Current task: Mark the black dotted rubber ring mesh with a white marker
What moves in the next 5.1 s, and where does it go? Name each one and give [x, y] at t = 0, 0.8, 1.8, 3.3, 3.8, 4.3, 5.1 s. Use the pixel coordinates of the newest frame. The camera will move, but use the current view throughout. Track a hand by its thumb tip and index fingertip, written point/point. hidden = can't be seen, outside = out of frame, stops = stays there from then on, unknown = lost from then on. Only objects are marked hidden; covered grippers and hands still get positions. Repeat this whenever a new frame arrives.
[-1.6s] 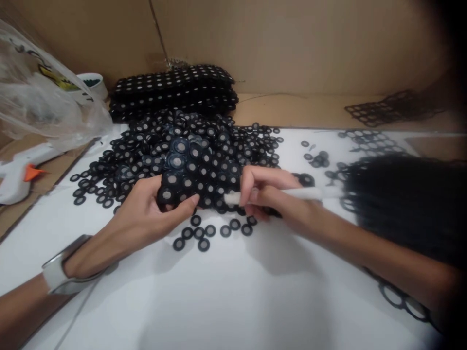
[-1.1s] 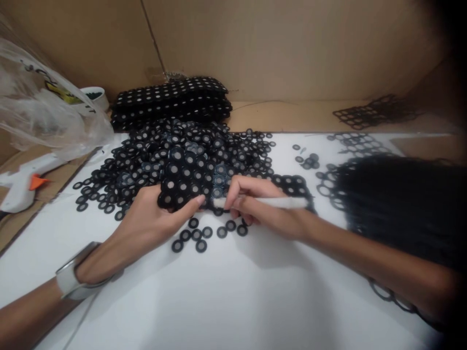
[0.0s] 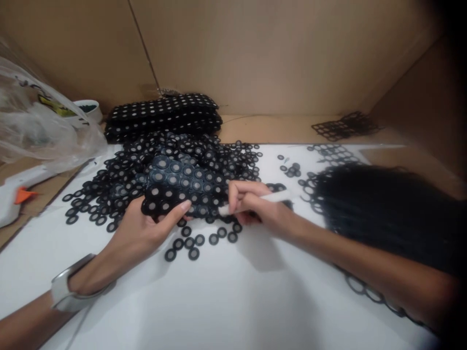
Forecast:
white marker: [260, 201] [268, 198] [262, 211] [263, 203] [261, 210] [249, 220] [248, 213]
black dotted rubber ring mesh sheet: [197, 192] [190, 185] [177, 188] [181, 182] [181, 190] [182, 192] [178, 192]
left hand: [191, 205]/[183, 213] [178, 198]/[175, 210] [169, 195]/[164, 205] [172, 187]/[151, 235] [183, 194]/[156, 226] unknown
right hand: [234, 205]/[235, 213] [246, 201]/[246, 207] [240, 209]/[234, 215] [238, 205]/[229, 210] [233, 208]/[225, 214] [219, 217]/[209, 219] [227, 210]/[215, 208]

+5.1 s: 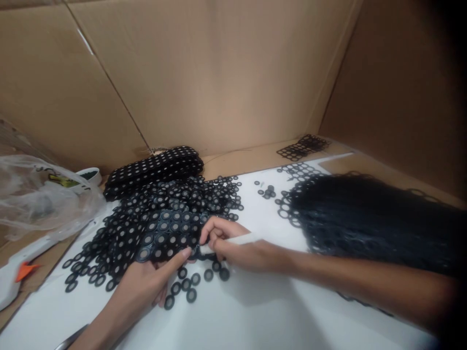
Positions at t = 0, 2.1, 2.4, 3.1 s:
white marker: [232, 242] hidden hidden [231, 232]

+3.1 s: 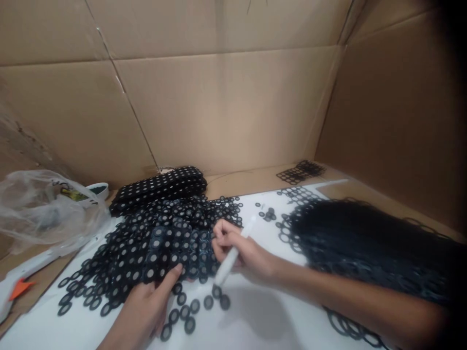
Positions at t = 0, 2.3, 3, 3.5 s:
white marker: [233, 255] [234, 262] [232, 264] [238, 259]
right hand: [215, 238]/[219, 240] [212, 268]/[210, 274] [211, 270]/[208, 277] [214, 264]/[215, 273]

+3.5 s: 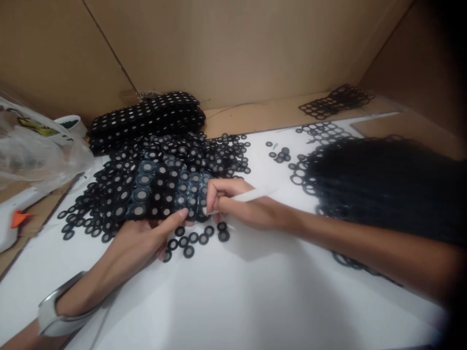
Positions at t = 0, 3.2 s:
black dotted rubber ring mesh sheet: [162, 192] [148, 200]

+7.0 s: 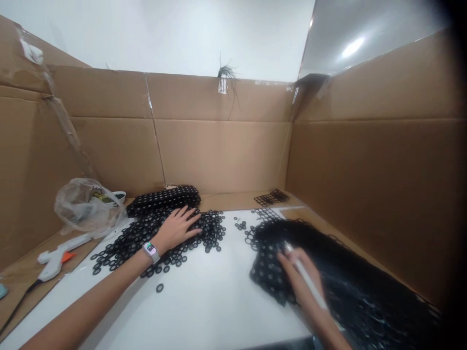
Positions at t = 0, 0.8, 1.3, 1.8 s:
left hand: [199, 229]/[201, 214] [202, 245]/[206, 224] [194, 214]/[194, 203] [181, 251]/[182, 221]

